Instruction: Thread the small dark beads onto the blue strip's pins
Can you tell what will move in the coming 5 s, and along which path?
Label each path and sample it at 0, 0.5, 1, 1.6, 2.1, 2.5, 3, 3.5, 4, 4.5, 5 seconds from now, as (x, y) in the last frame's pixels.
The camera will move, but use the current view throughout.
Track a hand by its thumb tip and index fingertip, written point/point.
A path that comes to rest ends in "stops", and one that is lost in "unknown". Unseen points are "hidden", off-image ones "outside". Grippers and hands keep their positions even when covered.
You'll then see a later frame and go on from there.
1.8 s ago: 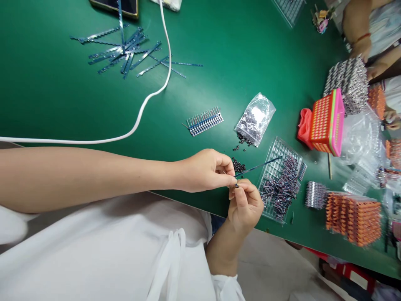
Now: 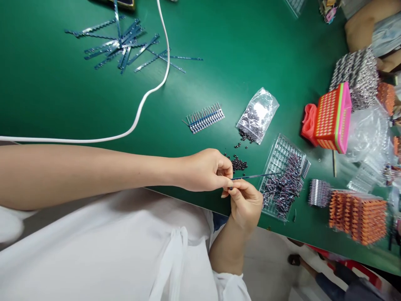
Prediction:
thin blue strip: (256, 176) (256, 169) (255, 168) (247, 162) (244, 142) (242, 147) (239, 175) (235, 171) hidden hidden hidden
left hand: (233, 186)/(225, 189) (236, 182)/(228, 182) (236, 176)/(236, 173) (234, 171)/(225, 174) (239, 164)/(230, 164) (236, 166)/(231, 165) (233, 186)/(228, 187) (235, 187)/(228, 187) (179, 94)/(176, 98) (207, 115)/(219, 97) (206, 127)/(222, 114)
right hand: (230, 187)/(231, 186) (233, 182)/(232, 181) (237, 182)/(235, 180) (232, 183)/(229, 183) (271, 200)/(267, 197) (276, 201)/(275, 197) (235, 188)/(238, 181) (237, 185)/(233, 181) (236, 187)/(231, 176) (232, 187)/(227, 179) (229, 184)/(224, 178)

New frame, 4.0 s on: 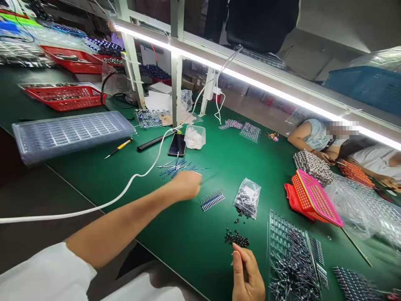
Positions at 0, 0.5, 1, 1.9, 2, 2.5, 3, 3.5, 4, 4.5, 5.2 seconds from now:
blue strip with row of pins: (212, 200) (213, 200) (212, 200) (224, 213) (225, 228) (243, 263) (224, 245) (219, 235) stops
left hand: (199, 187)/(197, 189) (213, 197)/(219, 186) (213, 205)/(223, 196) (229, 217)/(232, 204) (232, 229)/(235, 214) (241, 256)/(241, 239) (239, 234)/(235, 237) (234, 222)/(232, 225) stops
right hand: (237, 256)/(233, 248) (235, 260)/(231, 253) (233, 257)/(228, 252) (232, 259)/(235, 247) (229, 258)/(230, 248) (247, 276)/(248, 271) (249, 260)/(248, 248) (254, 256)/(243, 240) (246, 271)/(231, 250) (252, 264)/(242, 241) (245, 263)/(240, 251)

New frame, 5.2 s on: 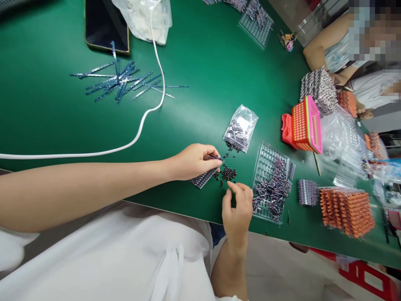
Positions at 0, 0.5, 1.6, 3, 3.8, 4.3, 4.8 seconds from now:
blue strip with row of pins: (205, 175) (205, 175) (204, 175) (215, 191) (221, 190) (222, 192) (218, 192)
left hand: (224, 163)/(220, 165) (224, 164)/(221, 165) (223, 163)/(220, 166) (229, 187)/(228, 188) (228, 191)/(227, 193) (228, 192)/(228, 193) (225, 197)/(228, 199)
right hand: (231, 192)/(227, 184) (226, 191)/(223, 189) (225, 195)/(221, 186) (229, 189)/(229, 188) (231, 191)/(234, 188) stops

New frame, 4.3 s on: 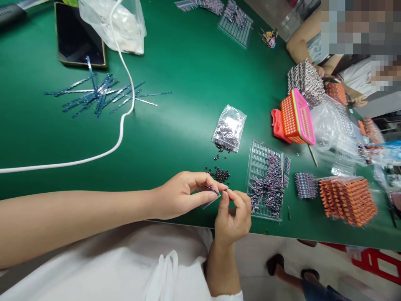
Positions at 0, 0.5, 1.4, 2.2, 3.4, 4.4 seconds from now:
blue strip with row of pins: (211, 196) (207, 197) (204, 197) (205, 192) (200, 208) (202, 205)
right hand: (224, 194)/(227, 193) (224, 195)/(227, 193) (223, 196)/(222, 196) (221, 196)/(220, 197) stops

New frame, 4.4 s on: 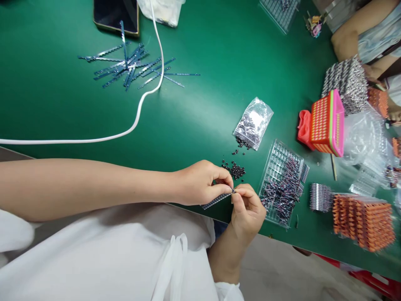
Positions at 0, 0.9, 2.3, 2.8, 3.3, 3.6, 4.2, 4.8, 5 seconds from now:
blue strip with row of pins: (217, 198) (214, 206) (211, 201) (219, 199) (220, 203) (219, 189) (217, 182) stops
small metal pin with bead: hidden hidden (231, 189) (233, 191) (239, 202) (280, 199) hidden hidden hidden
left hand: (229, 190)/(229, 194) (228, 196)/(226, 202) (228, 190)/(228, 195) (230, 191)/(227, 197) (232, 197)/(226, 202) (237, 180)/(227, 181) (235, 171)/(227, 174) stops
right hand: (234, 193)/(234, 194) (231, 198)/(233, 196) (232, 191)/(232, 189) (235, 192)/(234, 192) (251, 205)/(246, 203) (284, 203)/(284, 201) (241, 188)/(239, 184) (243, 186)/(239, 182) (245, 186)/(243, 181)

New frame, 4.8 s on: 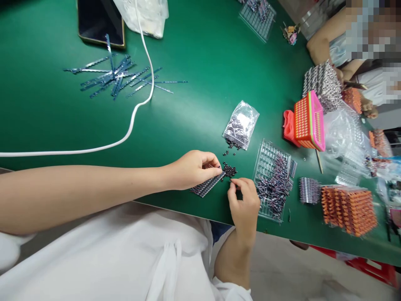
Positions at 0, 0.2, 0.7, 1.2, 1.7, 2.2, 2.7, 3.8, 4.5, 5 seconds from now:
blue strip with row of pins: (207, 183) (208, 184) (207, 185) (207, 184) (208, 184) (208, 185) (217, 191) stops
left hand: (224, 171)/(217, 175) (224, 172)/(218, 176) (224, 172)/(218, 176) (224, 173)/(218, 177) (224, 172)/(218, 176) (223, 173)/(218, 177) (226, 188)/(226, 189) (224, 193)/(229, 198) (226, 188)/(227, 191) (225, 185)/(226, 189)
right hand: (235, 185)/(231, 181) (237, 184)/(235, 180) (236, 182)/(233, 178) (239, 188)/(232, 181) (236, 187)/(231, 178) (230, 184)/(228, 181) (233, 188)/(231, 188) (233, 187)/(236, 186) (234, 190)/(234, 192) (231, 190)/(231, 192)

